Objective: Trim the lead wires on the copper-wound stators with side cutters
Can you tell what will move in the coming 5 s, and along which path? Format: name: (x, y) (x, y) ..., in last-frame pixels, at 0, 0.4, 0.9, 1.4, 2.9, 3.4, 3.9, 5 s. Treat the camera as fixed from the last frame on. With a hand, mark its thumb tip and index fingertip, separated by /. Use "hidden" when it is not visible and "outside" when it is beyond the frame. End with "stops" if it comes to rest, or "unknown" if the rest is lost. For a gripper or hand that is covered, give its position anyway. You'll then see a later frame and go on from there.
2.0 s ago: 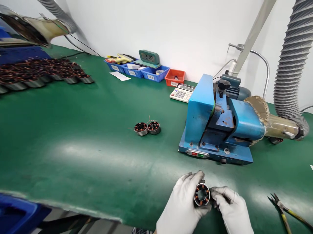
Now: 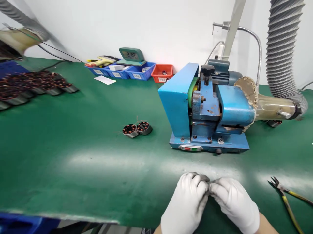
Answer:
copper-wound stator: hidden (197, 195) (201, 201) (205, 201) hidden hidden hidden (204, 199)
yellow-handled side cutters: (284, 191) (284, 191) (284, 191) (284, 191) (286, 194) (262, 205) (233, 211) (277, 204)
left hand: (203, 196)/(209, 192) (202, 211)/(202, 185) (204, 213)/(210, 192) (212, 211)/(211, 184) (207, 196)/(212, 191) (208, 192)/(211, 196) (207, 193)/(210, 196) (210, 202)/(212, 180)
right hand: (214, 191)/(206, 191) (218, 189)/(204, 190) (217, 185)/(219, 200) (223, 192)/(214, 193) (275, 188)/(287, 178) (255, 203)/(248, 190) (220, 219)/(225, 223) (252, 188)/(251, 183)

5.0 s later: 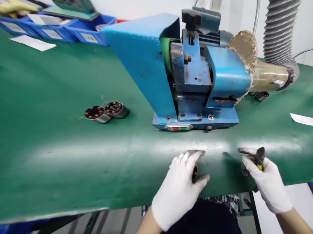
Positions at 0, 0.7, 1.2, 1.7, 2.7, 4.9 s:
copper-wound stator: (195, 172) (194, 168) (193, 165) (195, 170) (203, 187) (211, 212)
yellow-handled side cutters: (259, 166) (219, 155) (259, 142) (246, 150) (276, 162) (246, 179)
right hand: (239, 157)/(238, 153) (224, 142)/(220, 131) (258, 143)/(251, 131) (241, 150)/(245, 139) (213, 194)/(212, 196) (241, 190)/(234, 193)

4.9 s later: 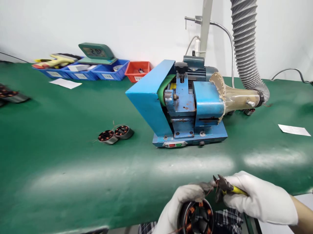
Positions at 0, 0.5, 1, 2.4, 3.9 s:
copper-wound stator: (197, 218) (195, 224) (196, 225) (190, 193) (191, 208)
yellow-handled side cutters: (232, 189) (238, 197) (238, 192) (218, 198) (223, 171)
left hand: (196, 202)/(209, 193) (195, 210)/(197, 213) (206, 207)/(205, 206) (189, 192)/(200, 175) (193, 191)/(197, 184)
right hand: (226, 200)/(220, 203) (230, 213)/(224, 217) (227, 198)/(223, 199) (196, 209)/(194, 187) (219, 176)/(218, 181)

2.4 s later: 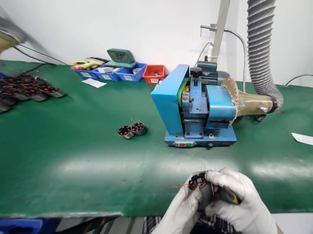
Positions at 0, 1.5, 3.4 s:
copper-wound stator: (202, 189) (201, 204) (214, 195)
yellow-handled side cutters: (230, 196) (232, 174) (257, 163)
left hand: (201, 188)/(210, 175) (204, 189)/(206, 183) (219, 180)/(225, 175)
right hand: (207, 205)/(206, 184) (227, 179)/(226, 184) (208, 206)/(211, 182)

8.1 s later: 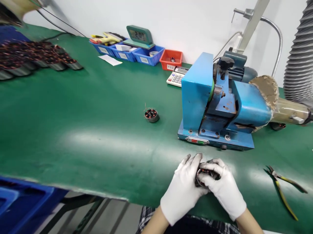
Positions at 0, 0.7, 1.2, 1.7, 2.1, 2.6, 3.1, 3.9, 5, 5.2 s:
copper-wound stator: (204, 175) (204, 177) (205, 178) (204, 178) (204, 178) hidden hidden (204, 176) (217, 194) (218, 198)
left hand: (204, 185)/(203, 155) (204, 188)/(206, 179) (206, 188)/(209, 181) (206, 188)/(207, 182) (205, 187)/(203, 168) (240, 222)/(221, 166) (211, 182)/(217, 177) (205, 187)/(207, 165) (218, 205)/(229, 190) (213, 194)/(229, 186)
right hand: (201, 175)/(198, 171) (215, 187)/(214, 166) (217, 177)/(215, 181) (227, 165)/(230, 153) (220, 182)/(218, 186) (227, 200)/(217, 179) (216, 179)/(216, 191) (220, 177)/(212, 173) (237, 189)/(230, 186) (232, 187)/(231, 202)

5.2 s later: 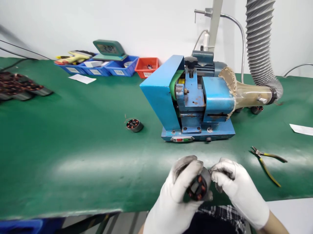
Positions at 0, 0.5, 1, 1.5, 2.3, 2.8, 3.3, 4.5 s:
copper-wound stator: (199, 186) (201, 178) (194, 178) hidden hidden hidden (198, 174) (206, 185)
yellow-handled side cutters: (262, 157) (262, 157) (263, 165) (266, 165) (225, 192) (226, 185) (261, 168) (268, 160)
left hand: (196, 184)/(204, 173) (193, 176)/(205, 168) (199, 190)/(199, 165) (204, 176)/(206, 178) (202, 176)/(206, 177) (204, 175)/(206, 178) (206, 186)/(197, 155) (209, 203)/(209, 171)
right hand: (213, 174)/(212, 186) (205, 169)/(207, 182) (251, 156)/(246, 157) (257, 168)/(263, 159) (222, 197)/(222, 205) (218, 186)/(216, 194) (260, 170)/(258, 153) (242, 151)/(237, 151)

